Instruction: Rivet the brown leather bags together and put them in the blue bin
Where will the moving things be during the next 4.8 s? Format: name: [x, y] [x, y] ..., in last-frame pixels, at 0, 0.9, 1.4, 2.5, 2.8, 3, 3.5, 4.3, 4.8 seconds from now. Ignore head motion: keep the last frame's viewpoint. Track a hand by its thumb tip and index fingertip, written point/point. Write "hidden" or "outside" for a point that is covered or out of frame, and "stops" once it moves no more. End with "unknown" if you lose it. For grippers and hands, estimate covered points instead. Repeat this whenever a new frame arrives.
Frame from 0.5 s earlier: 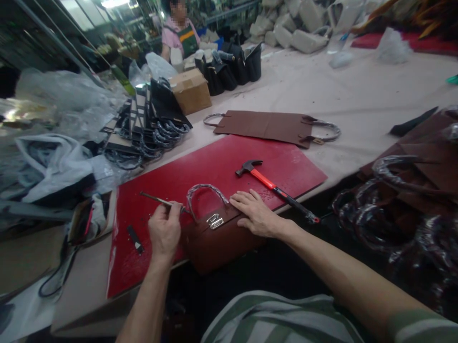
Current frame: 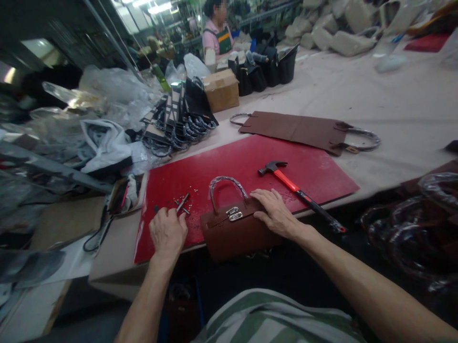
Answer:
brown leather bag panel with wrapped handles: [240, 232] [238, 230] [235, 231] [230, 229] stops
wide two-prong steel punch: [180, 207] [179, 210] [179, 210] [180, 204] [177, 204] [168, 209] [180, 208] stops
narrow flat dark punch: [156, 211] [156, 211] [156, 211] [156, 211] [156, 211] [156, 211] [155, 214] [157, 218] [192, 219]
left hand: [184, 214]/[179, 214] [209, 214]/[208, 215] [212, 216]/[214, 213] [179, 211]/[175, 210] [178, 212]/[176, 216] [172, 214]/[170, 220] [164, 209]/[163, 214] [163, 215]/[158, 218] [199, 219]/[192, 213]
right hand: [258, 211]/[250, 198] [255, 204]/[253, 198] [243, 211]/[239, 199] [236, 226]/[232, 207] [237, 226]/[233, 206] [236, 226]/[233, 206] [236, 227]/[233, 206] [234, 235]/[232, 208] [234, 235]/[232, 209]

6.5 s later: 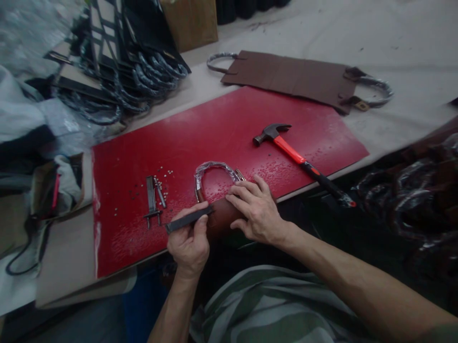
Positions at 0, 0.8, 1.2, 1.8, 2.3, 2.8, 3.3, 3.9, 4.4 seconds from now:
claw hammer with orange and black handle: [301, 161] [301, 161] [301, 161] [301, 161] [304, 159] [303, 173] [350, 193] [332, 230] [315, 183]
narrow flat dark punch: [190, 219] [212, 234] [212, 232] [212, 219] [219, 217] [219, 212] [222, 210] stops
left hand: [204, 215]/[198, 209] [220, 226]/[222, 220] [220, 224]/[222, 219] [223, 216]/[225, 209] stops
right hand: [232, 222]/[226, 198] [234, 219]/[226, 199] [234, 218]/[226, 199] [235, 218]/[227, 200] [287, 175]/[287, 161] [298, 182]/[302, 179] [338, 212]/[345, 223] [340, 251]/[355, 262] [308, 186]/[319, 203]

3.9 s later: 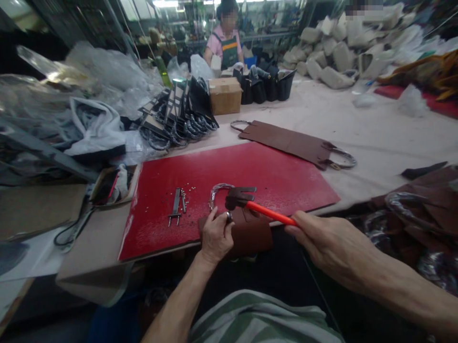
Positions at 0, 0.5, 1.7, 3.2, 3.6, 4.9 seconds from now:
claw hammer with orange and black handle: [293, 223] [293, 206] [286, 199] [286, 199] [286, 199] [316, 206]
narrow flat dark punch: [228, 217] [228, 215] [216, 226] [226, 225] [232, 222] [235, 214]
right hand: [292, 226]/[302, 237] [287, 204]/[295, 218] [238, 231]/[234, 208] [239, 228]/[234, 209] [240, 228]/[235, 209] [301, 204]/[309, 216]

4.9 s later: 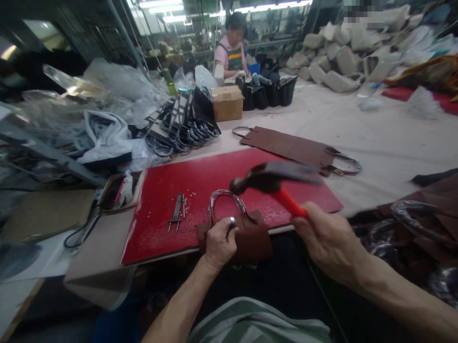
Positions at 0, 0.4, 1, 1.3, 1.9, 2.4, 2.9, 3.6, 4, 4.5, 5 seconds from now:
claw hammer with orange and black handle: [304, 217] [282, 234] [284, 211] stops
narrow flat dark punch: [232, 223] [232, 224] [232, 223] [232, 224] [177, 202] [202, 196] stops
thin round steel punch: [184, 207] [184, 207] [184, 207] [184, 207] [184, 207] [184, 207] [191, 199] [200, 216] [215, 212] [224, 217] [227, 220]
left hand: [231, 227]/[235, 224] [232, 227]/[235, 226] [232, 227]/[235, 223] [232, 227]/[235, 223] [186, 210]/[183, 209] [175, 196]/[174, 199] [189, 205]/[186, 210] [208, 215]/[204, 214] [220, 213]/[216, 211] [225, 217]/[223, 218] [227, 221]/[229, 222]
right hand: [290, 215]/[299, 227] [285, 229]/[293, 240] [280, 210]/[285, 222] [257, 218]/[256, 203] [236, 236]/[234, 213] [238, 231]/[234, 213] [236, 234]/[235, 213] [235, 236]/[234, 213] [234, 237]/[235, 213] [235, 237]/[235, 214] [239, 232]/[238, 211]

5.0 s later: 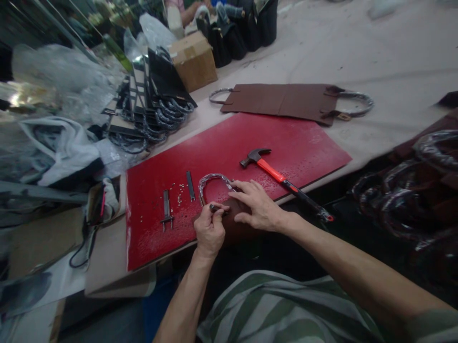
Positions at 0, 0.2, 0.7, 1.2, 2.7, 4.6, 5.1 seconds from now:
claw hammer with orange and black handle: [281, 180] [277, 178] [278, 192] [305, 183] [277, 177] hidden hidden
brown leather bag panel with wrapped handles: [229, 222] [229, 222] [229, 222] [229, 222] [225, 221] [3, 318] outside
thin round steel punch: [218, 208] [221, 208] [225, 209] [226, 207] [186, 207] [192, 183] [192, 183]
left hand: [219, 209]/[222, 208] [222, 211]/[225, 208] [224, 211]/[227, 209] [223, 211]/[228, 209] [190, 205]/[193, 204] outside outside
right hand: [236, 215]/[230, 194] [268, 184]/[269, 172] [265, 180]/[274, 189] [268, 195]/[279, 205] [239, 207]/[231, 187] unknown

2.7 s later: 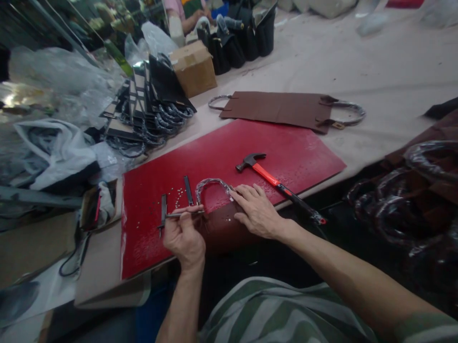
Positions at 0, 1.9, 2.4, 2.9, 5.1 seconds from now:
brown leather bag panel with wrapped handles: [225, 227] [0, 319] outside outside outside
thin round steel punch: [185, 212] [191, 187] [191, 187] hidden hidden
left hand: [190, 211]/[193, 209] outside outside outside unknown

